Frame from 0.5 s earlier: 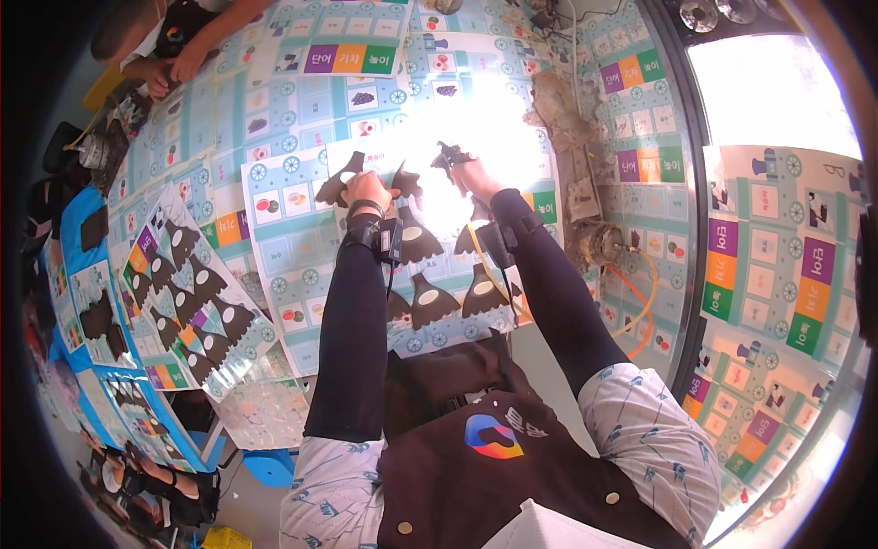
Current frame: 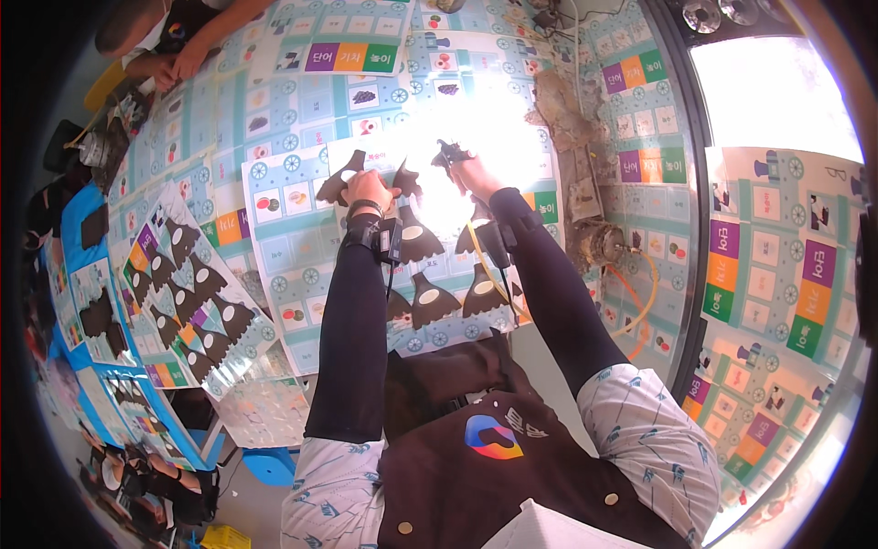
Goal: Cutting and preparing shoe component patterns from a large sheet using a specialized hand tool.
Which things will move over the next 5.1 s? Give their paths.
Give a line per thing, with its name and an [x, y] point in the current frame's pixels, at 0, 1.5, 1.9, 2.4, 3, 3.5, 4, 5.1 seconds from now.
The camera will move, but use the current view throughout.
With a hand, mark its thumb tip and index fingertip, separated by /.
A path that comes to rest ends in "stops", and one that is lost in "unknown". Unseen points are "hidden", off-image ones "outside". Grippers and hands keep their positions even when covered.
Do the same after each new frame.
black spray gun with yellow hose: [450, 158] [378, 149] [371, 158] [374, 156] [382, 153] [383, 147] [386, 154] [405, 160]
printed sheet with dark shoe pieces: [446, 258] [425, 240] stops
left hand: [398, 193]/[379, 188] [352, 186]/[340, 190] stops
right hand: [448, 164]/[444, 168] [385, 166]/[382, 171] [382, 172]/[381, 179] [386, 169]/[386, 175] [387, 163]/[391, 173] [393, 161]/[391, 166] [395, 173]/[397, 179] [413, 179]/[412, 174]

